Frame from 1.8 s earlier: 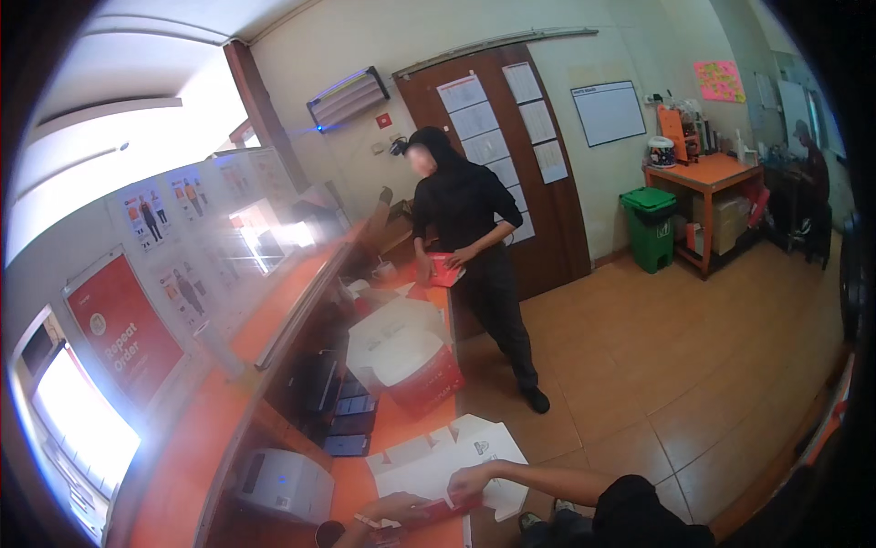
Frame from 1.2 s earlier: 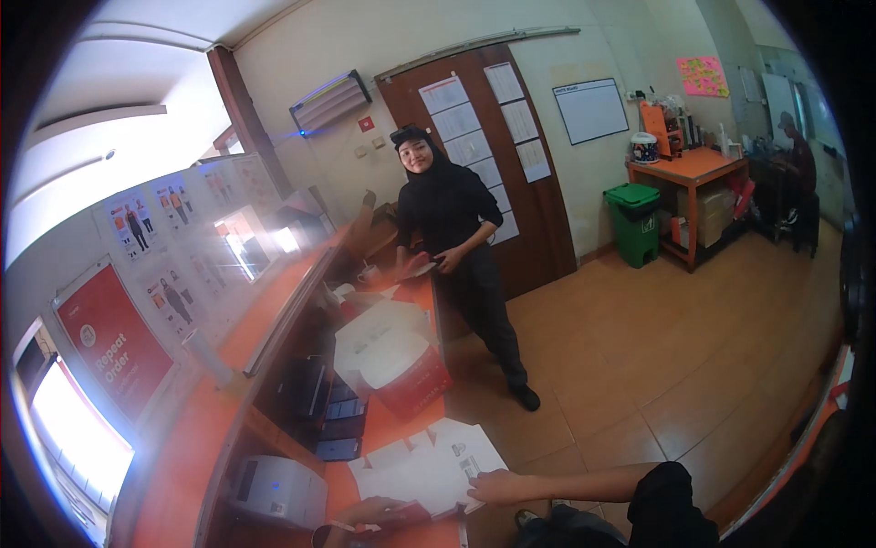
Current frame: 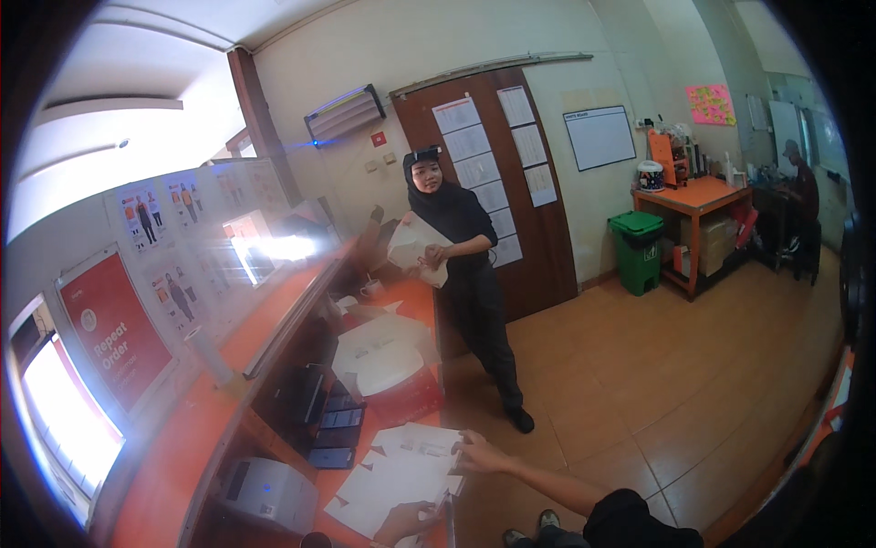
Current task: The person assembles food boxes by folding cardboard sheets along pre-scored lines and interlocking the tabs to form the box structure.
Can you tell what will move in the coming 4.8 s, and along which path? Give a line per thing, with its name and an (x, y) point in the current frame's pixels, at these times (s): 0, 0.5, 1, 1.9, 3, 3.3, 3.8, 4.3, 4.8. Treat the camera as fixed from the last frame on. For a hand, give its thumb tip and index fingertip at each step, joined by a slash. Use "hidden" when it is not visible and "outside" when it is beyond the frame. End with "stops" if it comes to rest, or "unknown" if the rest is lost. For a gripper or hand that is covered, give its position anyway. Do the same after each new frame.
red and white cardboard food box: (415, 479) (429, 510) (450, 474) (439, 494) (503, 471) (511, 464) (529, 444) (554, 512) (548, 514)
left hand: (437, 518)/(430, 504) (416, 504)/(413, 504) (421, 517)/(425, 518) (434, 521)/(439, 520) (529, 506)/(515, 483) (540, 493)/(522, 459) (466, 471)/(459, 459) (536, 522)/(536, 515) (535, 506)/(536, 498)
right hand: (461, 463)/(455, 452) (485, 510)/(483, 500) (457, 493)/(453, 470) (447, 515)/(431, 507) (534, 476)/(532, 483) (551, 459)/(546, 458) (597, 449)/(595, 436) (573, 492)/(564, 488) (571, 494)/(570, 482)

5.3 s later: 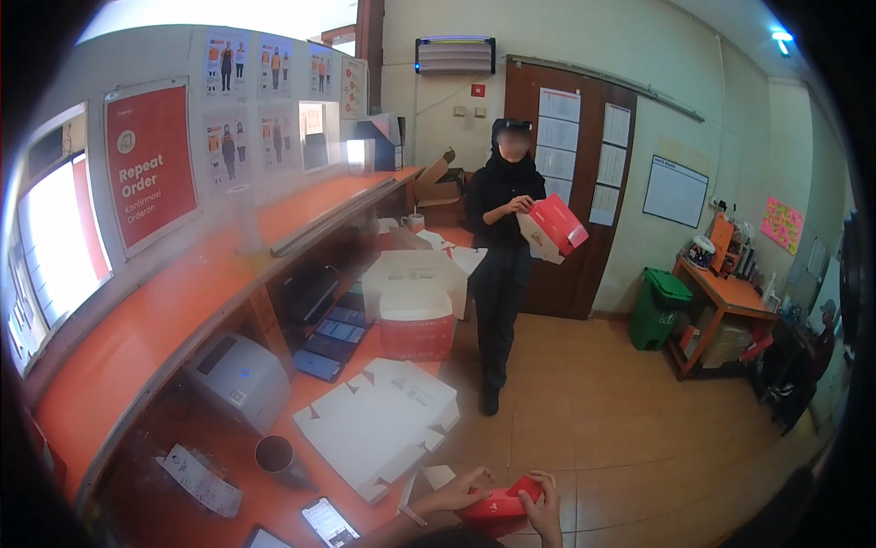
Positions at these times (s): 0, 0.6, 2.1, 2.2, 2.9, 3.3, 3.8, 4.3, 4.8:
red and white cardboard food box: (495, 503) (514, 492) (410, 287) (407, 287) (415, 293) (419, 296) (418, 299) (414, 291) (414, 291)
left hand: (491, 492)/(493, 480) (492, 489)/(491, 474) (382, 309)/(372, 294) (379, 311)/(369, 297) (389, 310)/(379, 305) (387, 306)/(382, 306) (389, 316)/(382, 300) (432, 435)/(413, 396) (396, 462)/(396, 454)
right hand: (521, 491)/(528, 483) (545, 493)/(545, 497) (444, 283)/(445, 275) (443, 285)/(443, 278) (383, 311)/(387, 296) (392, 303)/(396, 291) (457, 291)/(454, 291) (469, 363)/(468, 361) (464, 474)/(461, 470)

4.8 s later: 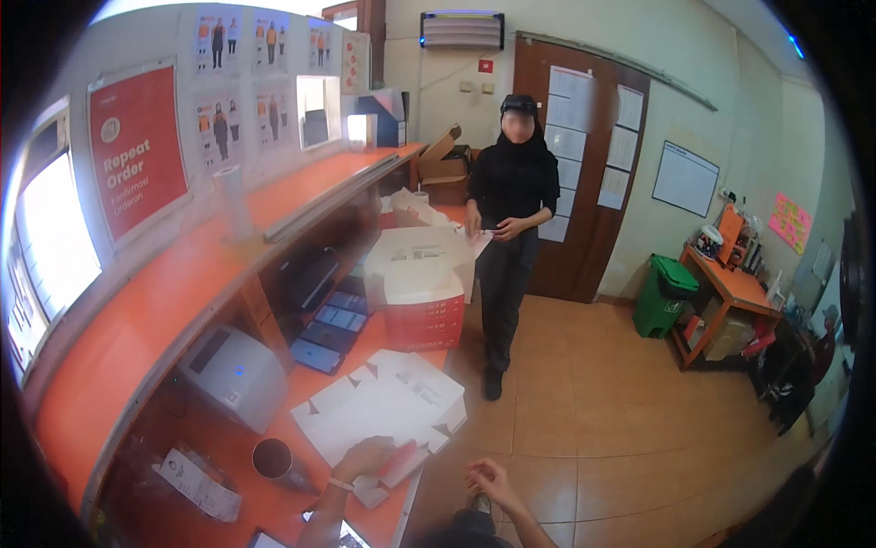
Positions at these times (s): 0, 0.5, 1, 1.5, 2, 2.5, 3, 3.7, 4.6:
red and white cardboard food box: (383, 418) (426, 416) (435, 444) (412, 445) (422, 434) (477, 432) (501, 439) (513, 433) (499, 501)
left hand: (401, 458)/(402, 449) (390, 445)/(391, 443) (395, 466)/(400, 475) (392, 481)/(397, 467) (409, 479)/(414, 461) (411, 481)/(412, 476) (479, 482)/(486, 467) (436, 446)/(434, 433) (501, 483)/(509, 468)
right hand: (471, 473)/(468, 468) (440, 468)/(454, 438) (447, 463)/(455, 448) (413, 496)/(405, 486) (426, 483)/(420, 471) (492, 450)/(493, 451) (509, 471)/(507, 474) (583, 454)/(577, 439) (519, 495)/(525, 485)

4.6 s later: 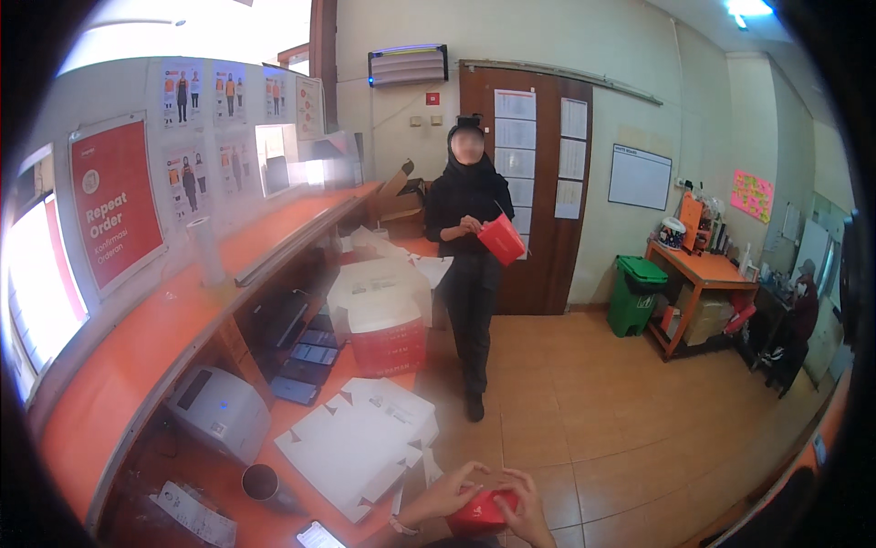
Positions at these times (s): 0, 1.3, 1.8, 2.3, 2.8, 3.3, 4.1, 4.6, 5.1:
red and white cardboard food box: (479, 504) (526, 461) (496, 464) (633, 465) (641, 482) (522, 446) (389, 303) stops
left hand: (479, 487)/(485, 472) (500, 490)/(488, 462) (453, 479)/(443, 441) (440, 447)/(441, 428) (503, 493)/(511, 478) (365, 393)/(358, 382) (357, 340)/(345, 324) (368, 334)/(355, 316) (365, 326)/(358, 327)
right hand: (499, 496)/(503, 486) (518, 491)/(521, 496) (549, 458)/(565, 439) (650, 485)/(651, 476) (671, 512)/(680, 507) (543, 429)/(545, 417) (433, 311)/(428, 302) (365, 316)/(373, 299) (366, 325)/(363, 317)

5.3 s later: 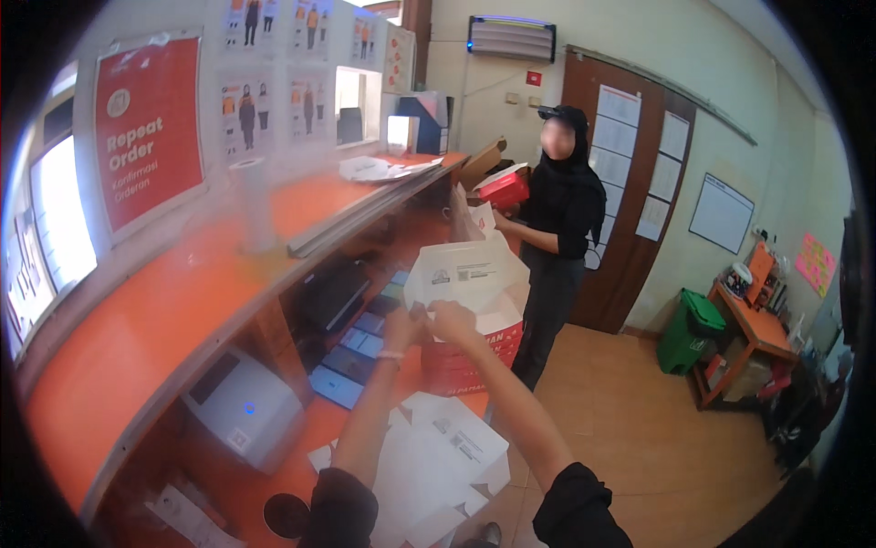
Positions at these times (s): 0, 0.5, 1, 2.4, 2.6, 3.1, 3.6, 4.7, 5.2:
red and white cardboard food box: (427, 466) (427, 466) (427, 466) (410, 473) (412, 475) (413, 473) (415, 478) (451, 511) (466, 517)
left hand: (428, 318)/(416, 316) (442, 329)/(432, 305) (487, 397)/(450, 368) (453, 513)/(448, 500) (443, 501)/(439, 497) (425, 492)/(422, 489) (415, 485)/(411, 482) (433, 527)/(437, 523) (451, 524)/(450, 515)
right hand: (443, 315)/(443, 307) (523, 307)/(517, 302) (547, 337)/(543, 337) (508, 524)/(508, 519) (508, 523)/(508, 517) (492, 525)/(493, 516) (453, 535)/(445, 512) (463, 541)/(457, 527) (471, 534)/(467, 515)

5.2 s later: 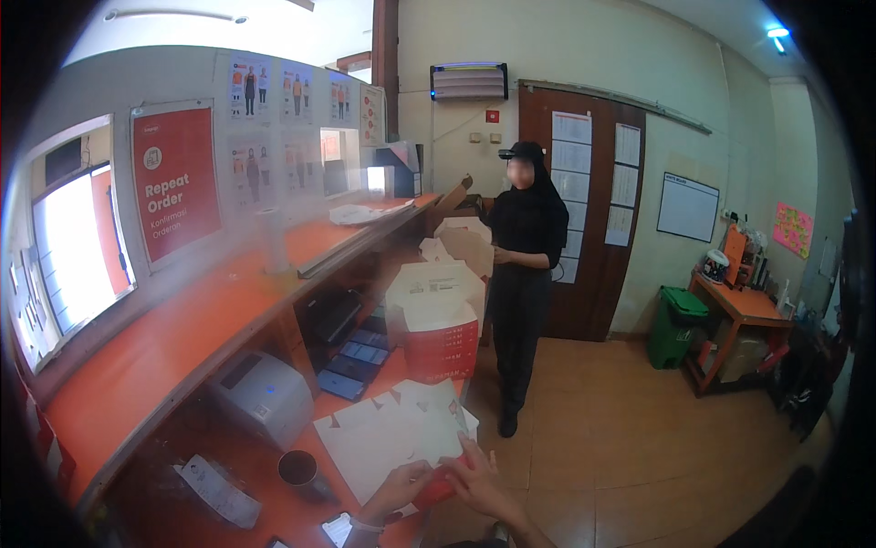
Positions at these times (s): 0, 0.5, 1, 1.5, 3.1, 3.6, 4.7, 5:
red and white cardboard food box: (435, 459) (493, 434) (514, 435) (483, 457) (511, 523) (528, 509) (535, 437) (481, 342)
left hand: (430, 478)/(430, 474) (446, 475)/(445, 467) (484, 476)/(466, 432) (472, 479)/(477, 471) (522, 511)/(533, 496) (510, 498)/(507, 483) (490, 437)/(492, 413) (408, 320)/(401, 313)
right hand: (445, 480)/(440, 463) (517, 448)/(515, 444) (542, 456)/(536, 458) (583, 463)/(587, 450) (532, 516)/(530, 513) (558, 511)/(565, 518) (565, 438)/(567, 420) (512, 334)/(513, 318)

